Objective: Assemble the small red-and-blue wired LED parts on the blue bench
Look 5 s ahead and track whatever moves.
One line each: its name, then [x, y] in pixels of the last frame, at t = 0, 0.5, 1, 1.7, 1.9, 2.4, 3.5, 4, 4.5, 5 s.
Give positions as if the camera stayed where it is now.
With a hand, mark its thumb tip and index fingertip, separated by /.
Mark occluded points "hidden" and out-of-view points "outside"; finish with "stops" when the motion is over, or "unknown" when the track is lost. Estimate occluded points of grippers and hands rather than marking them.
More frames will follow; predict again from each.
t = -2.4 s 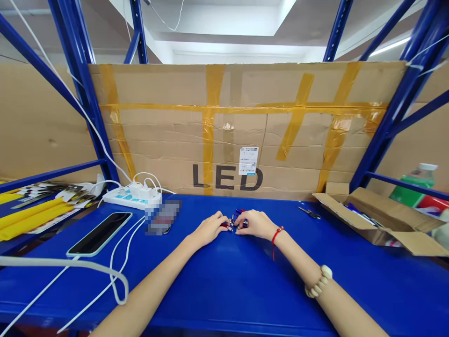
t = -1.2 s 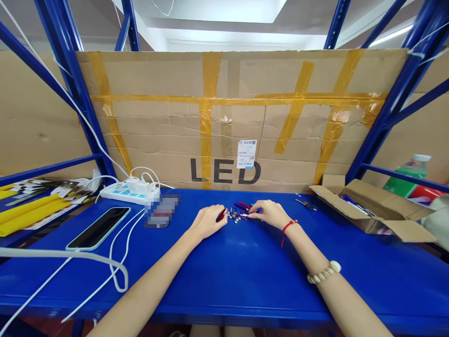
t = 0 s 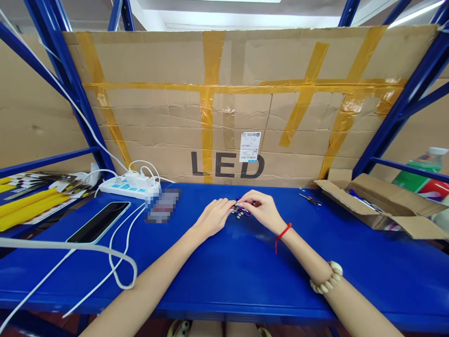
small bunch of red wired LED parts: [232, 206] [233, 208] [234, 214] [235, 209] [235, 209] [228, 201] [223, 203] [224, 208] [221, 207] [226, 213]
left hand: [232, 208]/[235, 204] [233, 210]/[237, 209] [234, 218]/[236, 219] [235, 210]/[241, 208] [234, 209]/[239, 207] [228, 202]/[231, 201] [226, 203]/[227, 205] [227, 207]/[229, 212] [227, 206]/[224, 211] [232, 213]/[231, 220]
right hand: [239, 203]/[238, 204] [238, 208]/[239, 209] [238, 215]/[240, 221] [238, 207]/[241, 218] [238, 207]/[240, 216] [255, 208]/[252, 207] [236, 220]/[233, 211] [241, 216]/[236, 212] [242, 216]/[238, 215] [232, 210]/[229, 209]

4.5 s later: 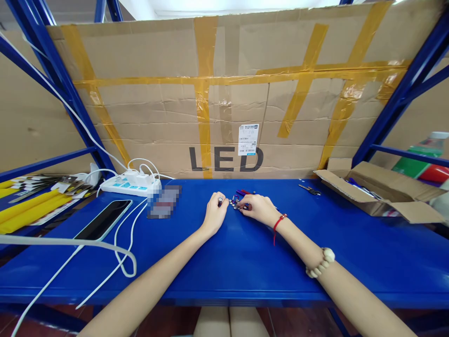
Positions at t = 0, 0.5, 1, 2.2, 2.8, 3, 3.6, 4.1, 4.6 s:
left hand: [226, 199]/[224, 205] [231, 207]/[231, 213] [233, 206]/[230, 213] [229, 200]/[226, 204] [231, 205]/[227, 202] [231, 200]/[226, 202] [230, 195]/[227, 212] [231, 197]/[228, 215] [234, 198]/[229, 214]
right hand: [242, 209]/[238, 208] [231, 203]/[229, 203] [232, 202]/[229, 200] [239, 210]/[240, 208] [238, 209]/[237, 207] [238, 209]/[236, 206] [236, 205]/[235, 203] stops

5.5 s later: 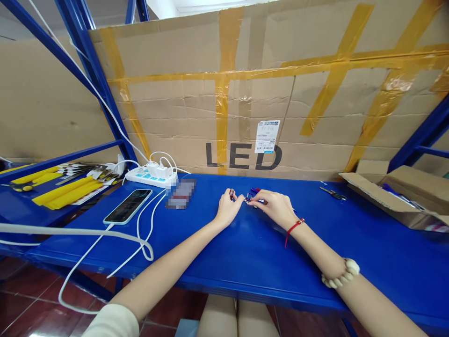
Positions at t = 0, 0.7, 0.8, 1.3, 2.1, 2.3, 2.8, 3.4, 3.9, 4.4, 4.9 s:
small bunch of red wired LED parts: [233, 196] [235, 193] [237, 193] [247, 197] [251, 209] [251, 207] [252, 205] [248, 199] [250, 201] [249, 204] [248, 205]
left hand: [241, 195]/[236, 198] [239, 188]/[240, 194] [241, 189]/[243, 196] [251, 198]/[255, 198] [252, 211]/[256, 210] [252, 210]/[256, 207] [251, 208]/[259, 204] [250, 200]/[257, 199] [251, 202]/[257, 201] [251, 207]/[250, 208] [250, 208]/[249, 209]
right hand: [250, 202]/[252, 204] [253, 196]/[253, 197] [254, 195]/[253, 195] [256, 192]/[254, 194] [256, 208]/[258, 214] [255, 206]/[260, 216] [254, 204]/[260, 215] [257, 198]/[256, 197] [258, 199]/[255, 199] [257, 202]/[256, 206] [255, 203]/[256, 206]

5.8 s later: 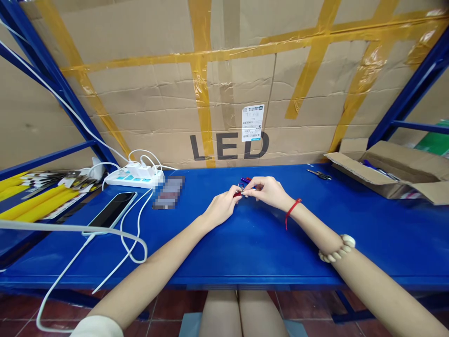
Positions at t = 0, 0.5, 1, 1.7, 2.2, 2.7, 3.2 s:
small bunch of red wired LED parts: [237, 194] [235, 189] [232, 187] [228, 185] [228, 186] stops
right hand: [243, 191]/[245, 193] [250, 182]/[253, 181] [255, 194]/[255, 194] [238, 186]/[237, 189] [239, 188]/[240, 189] [239, 195]/[235, 187] [239, 196]/[235, 191]

